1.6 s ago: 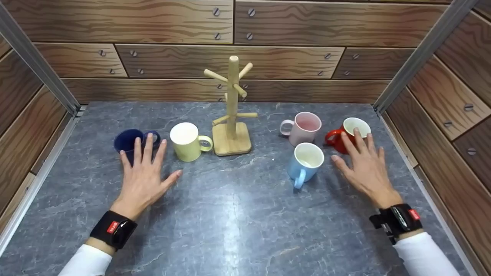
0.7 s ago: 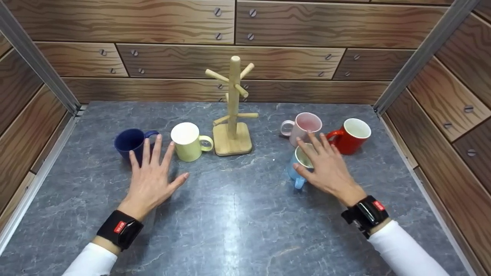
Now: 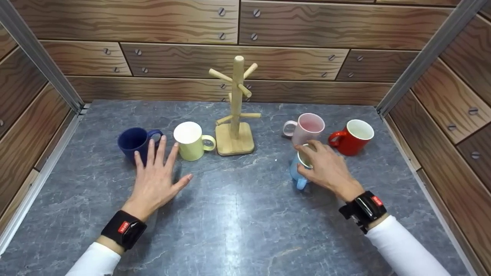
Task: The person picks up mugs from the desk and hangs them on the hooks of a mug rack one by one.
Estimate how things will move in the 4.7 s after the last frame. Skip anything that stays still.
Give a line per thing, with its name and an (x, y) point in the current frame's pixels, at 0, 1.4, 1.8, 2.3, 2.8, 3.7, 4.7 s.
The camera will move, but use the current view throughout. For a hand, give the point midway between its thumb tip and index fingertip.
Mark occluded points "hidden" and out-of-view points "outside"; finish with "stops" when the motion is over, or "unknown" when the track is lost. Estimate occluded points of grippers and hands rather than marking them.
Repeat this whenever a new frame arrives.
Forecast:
light blue mug: (301, 166) (266, 156) (260, 157) (262, 144) (260, 127) (251, 111) (247, 109)
left hand: (194, 163) (259, 165) (261, 165) (257, 152) (253, 130) (246, 117) (235, 118)
right hand: (303, 159) (277, 144) (272, 144) (277, 131) (276, 114) (268, 101) (272, 100)

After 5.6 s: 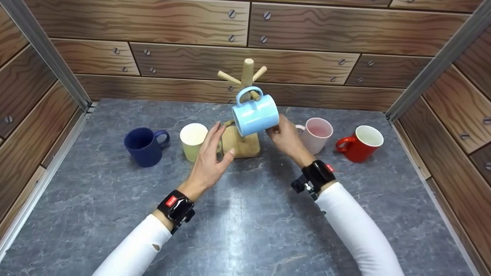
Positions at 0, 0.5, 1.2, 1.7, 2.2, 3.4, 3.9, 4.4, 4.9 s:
pale yellow mug: (194, 142) (194, 142) (194, 142) (194, 142) (194, 142) (194, 142) (203, 144) (216, 153) (229, 167)
wooden mug rack: (243, 140) (244, 141) (262, 99) (273, 109) (274, 113) stops
left hand: (237, 141) (240, 140) (231, 125) (238, 119) (236, 120) (219, 136) (219, 139) (222, 141) (228, 152)
right hand: (274, 129) (274, 132) (275, 149) (277, 157) (275, 157) (286, 159) (287, 160) (285, 162) (275, 165)

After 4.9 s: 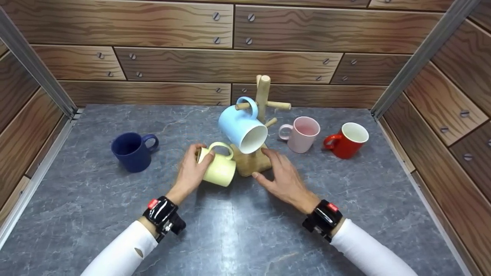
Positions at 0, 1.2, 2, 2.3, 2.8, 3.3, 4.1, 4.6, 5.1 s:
pale yellow mug: (217, 168) (246, 179) (266, 175) (268, 172) (270, 167) (264, 163) (256, 159) (256, 162) (254, 164)
left hand: (218, 154) (242, 170) (256, 169) (257, 168) (258, 162) (254, 160) (251, 157) (251, 159) (237, 150)
right hand: (265, 165) (260, 178) (279, 173) (281, 170) (283, 163) (279, 160) (274, 156) (274, 157) (284, 151)

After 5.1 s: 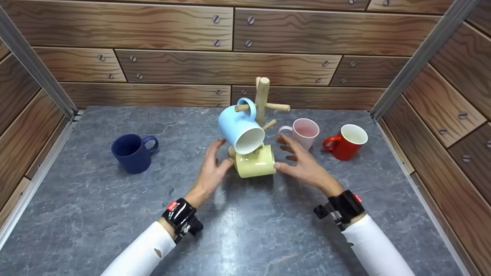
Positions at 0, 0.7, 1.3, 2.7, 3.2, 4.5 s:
wooden mug rack: (260, 117) (260, 117) (261, 115) (264, 134) (263, 140) (263, 146)
left hand: (236, 151) (221, 114) (245, 112) (248, 105) (252, 104) (199, 123)
right hand: (283, 153) (296, 130) (294, 114) (284, 134) (275, 142) (303, 153)

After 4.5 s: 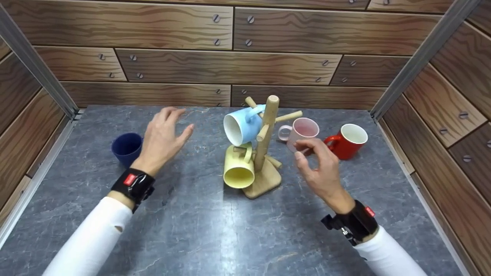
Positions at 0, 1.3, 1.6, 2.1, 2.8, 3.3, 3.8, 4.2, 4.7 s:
dark blue mug: (127, 149) (127, 149) (131, 150) (132, 150) (144, 149) (165, 150) (188, 156) (206, 161) (222, 164)
left hand: (198, 123) (136, 147) (141, 147) (142, 146) (156, 142) (177, 145) (201, 151) (218, 156) (233, 160)
right hand: (302, 152) (310, 161) (312, 162) (310, 161) (310, 158) (312, 157) (306, 160) (289, 162) (269, 167)

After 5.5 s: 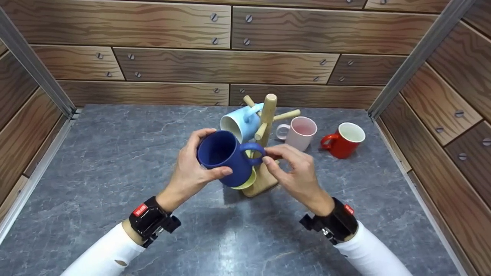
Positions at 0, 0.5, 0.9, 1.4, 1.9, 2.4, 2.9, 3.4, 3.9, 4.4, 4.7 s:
dark blue mug: (226, 157) (229, 153) (233, 150) (241, 152) (248, 151) (255, 154) (260, 155) stops
wooden mug rack: (262, 139) (262, 139) (262, 139) (262, 139) (262, 139) (262, 139) (262, 139) (262, 139) (267, 119) (265, 116) (259, 124)
left hand: (232, 153) (235, 146) (237, 143) (242, 146) (246, 146) (247, 147) (246, 132) (272, 141) (272, 141) (263, 137) (250, 129)
right hand: (271, 159) (275, 151) (276, 146) (278, 141) (279, 136) (283, 136) (299, 127) (300, 118) (299, 117) (297, 119) (291, 122)

